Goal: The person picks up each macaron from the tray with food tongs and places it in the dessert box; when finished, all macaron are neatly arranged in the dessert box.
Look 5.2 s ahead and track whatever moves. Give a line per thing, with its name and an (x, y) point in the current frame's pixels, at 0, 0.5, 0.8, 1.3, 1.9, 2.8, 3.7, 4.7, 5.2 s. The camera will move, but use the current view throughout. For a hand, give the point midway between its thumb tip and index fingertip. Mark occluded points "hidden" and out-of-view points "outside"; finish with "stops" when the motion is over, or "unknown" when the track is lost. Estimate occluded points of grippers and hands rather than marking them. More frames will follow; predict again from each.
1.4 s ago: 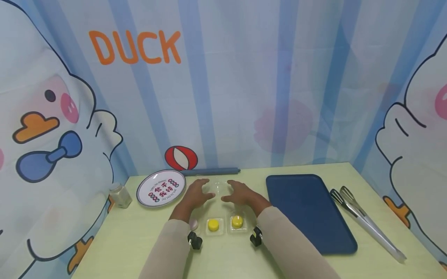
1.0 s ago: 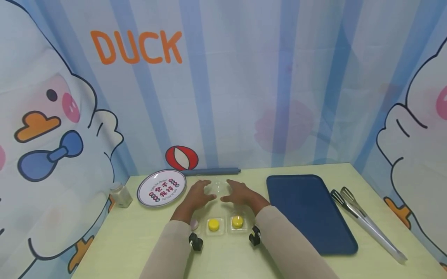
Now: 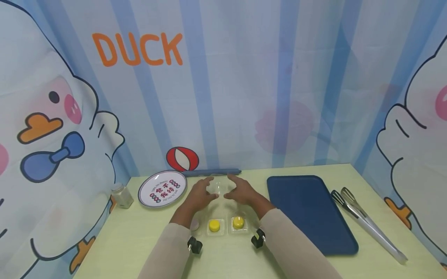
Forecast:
clear plastic dessert box lid: (220, 187) (220, 187) (220, 189) (219, 195) (216, 198) (214, 211) (215, 220) stops
left hand: (216, 183) (214, 179) (213, 181) (212, 187) (211, 189) (211, 205) (211, 214) stops
right hand: (225, 181) (227, 180) (227, 182) (226, 188) (222, 191) (220, 204) (220, 213) (222, 216) (222, 217)

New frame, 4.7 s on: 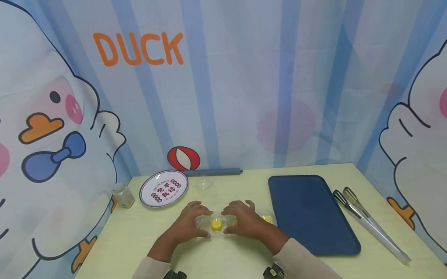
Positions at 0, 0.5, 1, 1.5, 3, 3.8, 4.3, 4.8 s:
left hand: (213, 218) (213, 217) (215, 216) (213, 210) (202, 181) stops
right hand: (223, 216) (223, 217) (224, 216) (222, 211) (214, 183) (211, 183) stops

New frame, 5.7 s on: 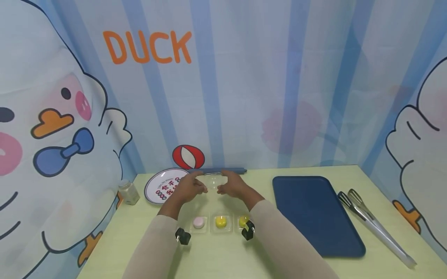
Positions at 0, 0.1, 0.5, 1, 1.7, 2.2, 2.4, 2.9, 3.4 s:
clear plastic dessert box lid: (213, 183) (214, 183) (215, 187) (214, 194) (209, 199) (202, 211) (200, 214) (198, 219) (198, 220)
left hand: (205, 177) (206, 178) (209, 182) (208, 187) (206, 194) (201, 204) (199, 206) (196, 210) (196, 213)
right hand: (219, 177) (220, 177) (221, 181) (218, 185) (211, 191) (204, 203) (203, 206) (202, 211) (202, 214)

